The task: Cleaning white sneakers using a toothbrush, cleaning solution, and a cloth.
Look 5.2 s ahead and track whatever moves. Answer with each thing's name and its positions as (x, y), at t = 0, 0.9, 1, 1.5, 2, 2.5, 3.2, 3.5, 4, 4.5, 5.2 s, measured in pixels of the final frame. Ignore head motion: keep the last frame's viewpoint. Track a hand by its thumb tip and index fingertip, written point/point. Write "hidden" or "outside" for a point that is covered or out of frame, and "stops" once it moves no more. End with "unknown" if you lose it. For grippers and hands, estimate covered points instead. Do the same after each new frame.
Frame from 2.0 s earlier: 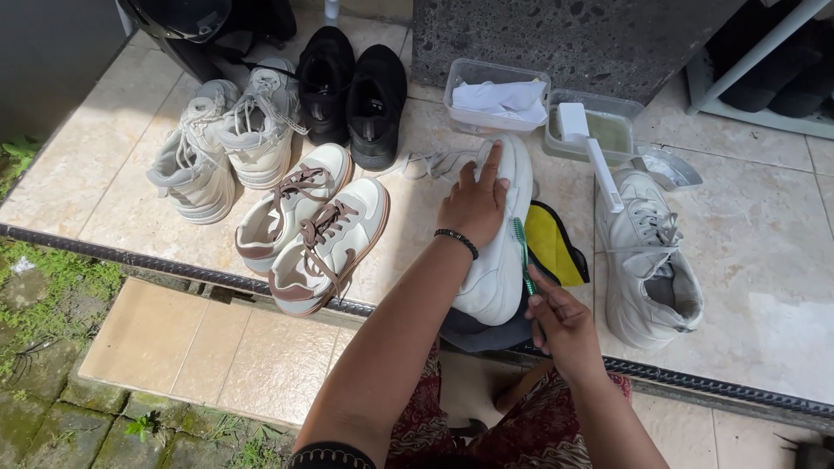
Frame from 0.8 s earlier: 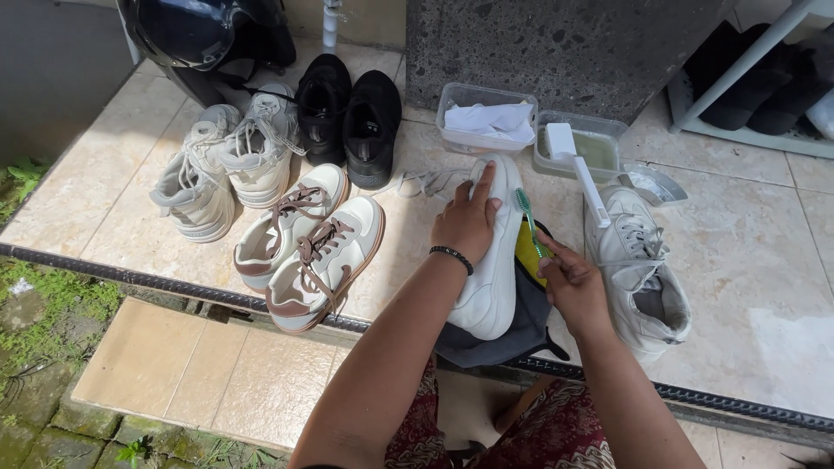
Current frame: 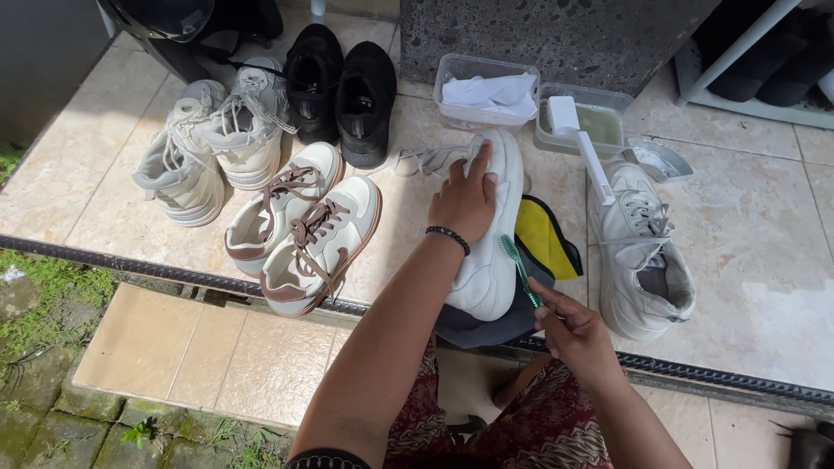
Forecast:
green toothbrush: (524, 275) (529, 270) (539, 239) (530, 176) (532, 244) (530, 207) (505, 89) (491, 94) (501, 96) (511, 91) (497, 94)
yellow and grey cloth: (540, 261) (540, 261) (540, 261) (540, 261) (540, 261) (532, 277) (527, 219) (531, 219) (536, 227) stops
right hand: (541, 313)/(534, 281) (552, 304)/(543, 277) (555, 276)/(551, 248) (542, 210)/(537, 186) (545, 279)/(541, 252) (510, 246)/(522, 232) (495, 121)/(502, 121) (481, 123)/(483, 121) (493, 121)/(490, 123) (502, 123)/(501, 127) (495, 125)/(494, 124)

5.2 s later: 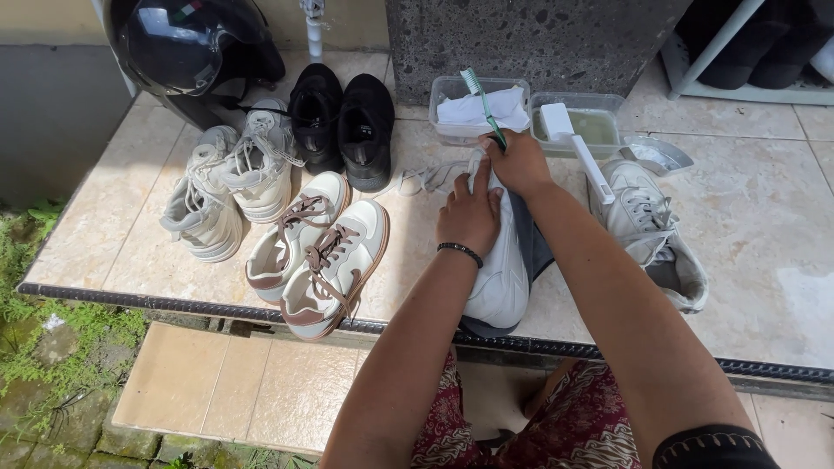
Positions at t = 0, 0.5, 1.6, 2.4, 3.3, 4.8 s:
green toothbrush: (487, 111) (529, 84) (480, 116) (491, 113) (501, 117) (504, 131)
yellow and grey cloth: (528, 237) (529, 237) (531, 251) (531, 253) (538, 262) (539, 262)
right hand: (489, 140)/(488, 139) (514, 113)/(511, 107) (480, 141)/(488, 144) (494, 141)/(500, 145) (499, 142)/(507, 143) (496, 163)/(509, 149)

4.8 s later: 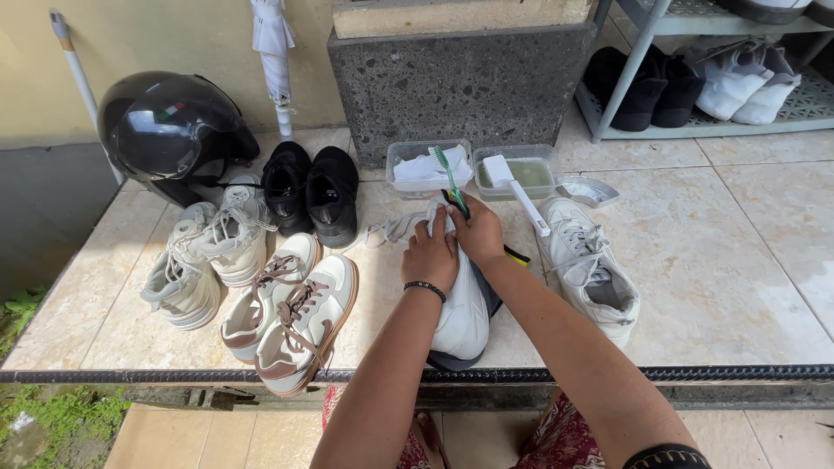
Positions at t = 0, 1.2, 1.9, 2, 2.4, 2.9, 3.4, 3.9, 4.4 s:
green toothbrush: (451, 181) (467, 196) (474, 201) (474, 201) (475, 203) (480, 219) (490, 241) (445, 194) (456, 200)
yellow and grey cloth: (491, 289) (490, 292) (491, 297) (491, 297) (491, 298) (488, 268) (483, 254) (495, 273) (498, 273)
right hand: (447, 208)/(458, 196) (458, 221)/(454, 212) (460, 222)/(456, 214) (460, 223)/(456, 214) (460, 227)/(456, 216) (464, 242)/(458, 230) (469, 263)/(463, 252) (443, 220)/(444, 204) (454, 225)/(451, 209)

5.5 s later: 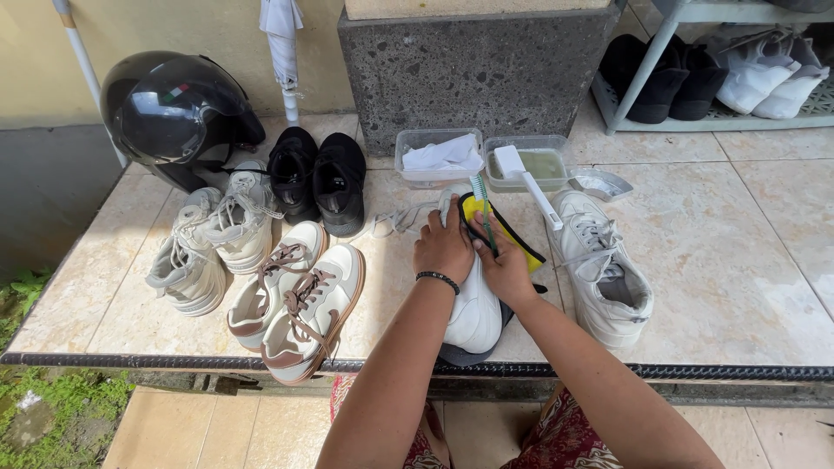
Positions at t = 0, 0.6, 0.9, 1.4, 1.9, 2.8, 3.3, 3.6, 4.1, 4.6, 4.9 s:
green toothbrush: (486, 216) (481, 222) (493, 232) (553, 228) (500, 261) (499, 259) (547, 244) (499, 252) (538, 284) (503, 259) (521, 294)
yellow and grey cloth: (509, 249) (511, 249) (508, 247) (507, 272) (508, 263) (508, 267) (498, 282) (508, 260) (502, 278) (507, 264) (502, 275)
right hand: (477, 241)/(473, 220) (474, 245)/(470, 223) (483, 255)/(473, 235) (528, 250)/(518, 242) (487, 281)/(476, 265) (478, 284)/(470, 267) (509, 257)/(502, 233) (475, 273)/(469, 255) (504, 306)/(490, 289) (474, 286)/(477, 253) (490, 318)/(482, 295)

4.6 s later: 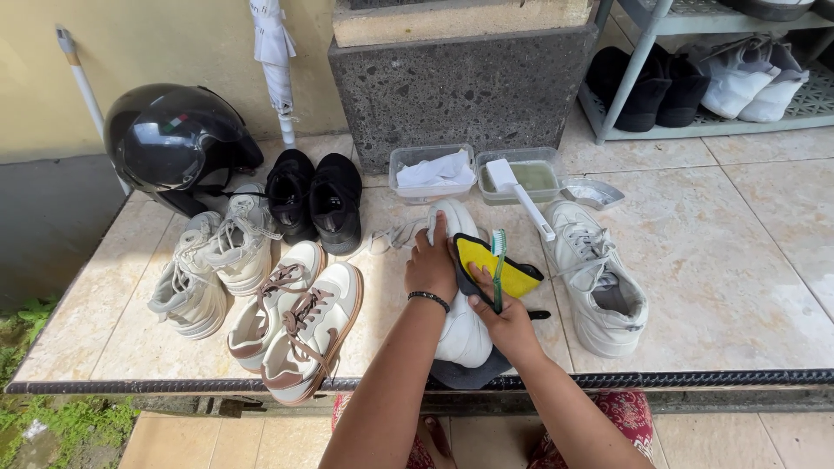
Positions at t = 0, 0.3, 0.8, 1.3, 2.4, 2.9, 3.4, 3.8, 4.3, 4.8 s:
green toothbrush: (498, 271) (517, 305) (584, 268) (477, 224) (498, 205) (485, 206) (475, 201) (456, 198) (468, 203) (463, 191)
yellow and grey cloth: (502, 276) (497, 287) (512, 283) (508, 278) (494, 291) (496, 290) (508, 283) (507, 277) stops
right hand: (470, 299)/(471, 267) (487, 330)/(479, 308) (539, 274)/(537, 259) (470, 250)/(468, 239) (477, 229)/(480, 217) (476, 234)/(476, 235) (470, 228)/(473, 230) (459, 224)/(457, 214) (467, 231)/(466, 225) (459, 218)/(469, 204)

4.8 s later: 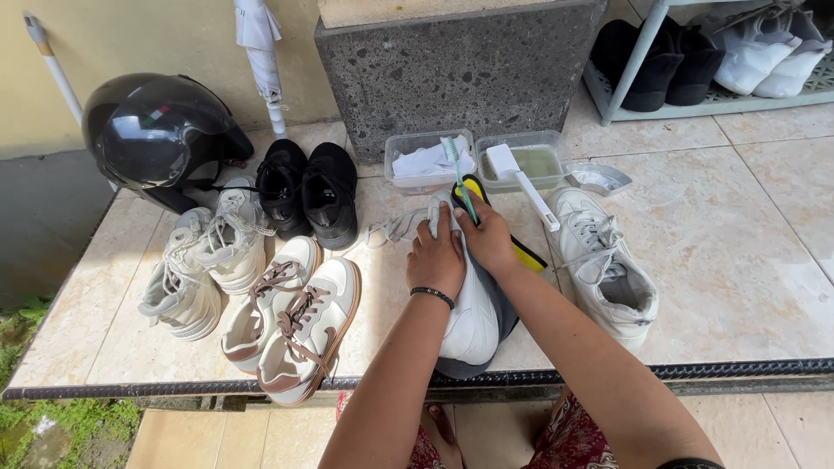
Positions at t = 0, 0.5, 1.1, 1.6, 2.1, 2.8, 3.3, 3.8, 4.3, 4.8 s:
green toothbrush: (461, 181) (454, 180) (488, 174) (481, 176) (481, 176) (481, 184) (485, 207) (471, 217) (480, 236) (478, 237)
yellow and grey cloth: (503, 274) (500, 285) (503, 292) (503, 294) (502, 295) (502, 298) (504, 296) (515, 277) stops
right hand: (458, 210)/(468, 194) (452, 207)/(453, 190) (482, 204)/(483, 206) (475, 204)/(481, 199) (475, 206)/(481, 205) (473, 216)/(483, 209) (476, 237)/(481, 234) (470, 245)/(468, 237) (476, 264)/(470, 258) (474, 265)/(467, 251)

